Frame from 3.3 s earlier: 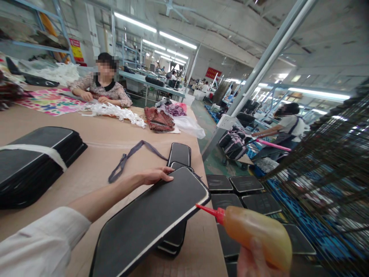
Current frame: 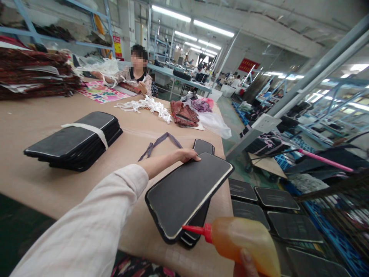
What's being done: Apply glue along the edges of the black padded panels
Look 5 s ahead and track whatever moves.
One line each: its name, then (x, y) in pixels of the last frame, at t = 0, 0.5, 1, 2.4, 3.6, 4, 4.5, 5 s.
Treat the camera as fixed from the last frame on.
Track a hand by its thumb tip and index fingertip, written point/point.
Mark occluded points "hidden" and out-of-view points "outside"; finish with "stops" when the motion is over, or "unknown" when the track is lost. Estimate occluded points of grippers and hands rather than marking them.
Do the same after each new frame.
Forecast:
glue squeeze bottle with red nozzle: hidden hidden (313, 256) (282, 242) (304, 243) (297, 241) (285, 240) (287, 244)
black padded panel with white edging: (187, 192) (185, 186) (179, 194) (177, 196) (179, 199) (176, 200) stops
left hand: (201, 162)/(202, 163) (197, 156)/(197, 155) (200, 164)/(203, 161) (200, 169)/(205, 168) (195, 174)/(207, 171) stops

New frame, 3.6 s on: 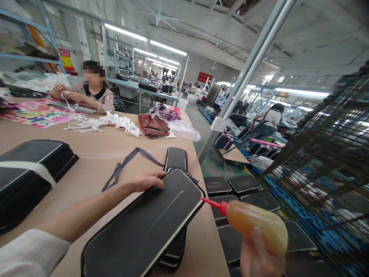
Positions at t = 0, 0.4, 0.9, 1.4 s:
glue squeeze bottle with red nozzle: (255, 225) (251, 225) (244, 228) (245, 231)
right hand: (255, 225)/(268, 222) (250, 225)/(263, 222) (244, 230)/(257, 225) (243, 235)/(258, 227)

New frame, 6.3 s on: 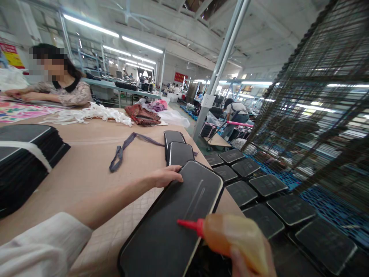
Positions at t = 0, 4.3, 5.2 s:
black padded panel with white edging: (180, 155) (218, 155) outside
left hand: (183, 183)/(187, 176) (227, 133)/(220, 99) outside

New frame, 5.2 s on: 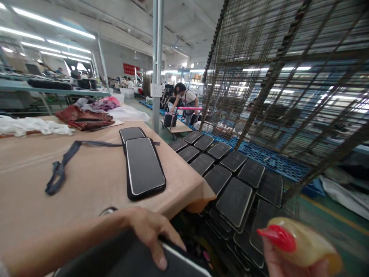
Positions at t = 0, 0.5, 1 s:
glue squeeze bottle with red nozzle: hidden (269, 227) (243, 215)
black padded panel with white edging: (133, 260) (140, 243) (135, 254)
left hand: outside/(190, 268) (175, 241)/(182, 245) (171, 252)/(181, 261)

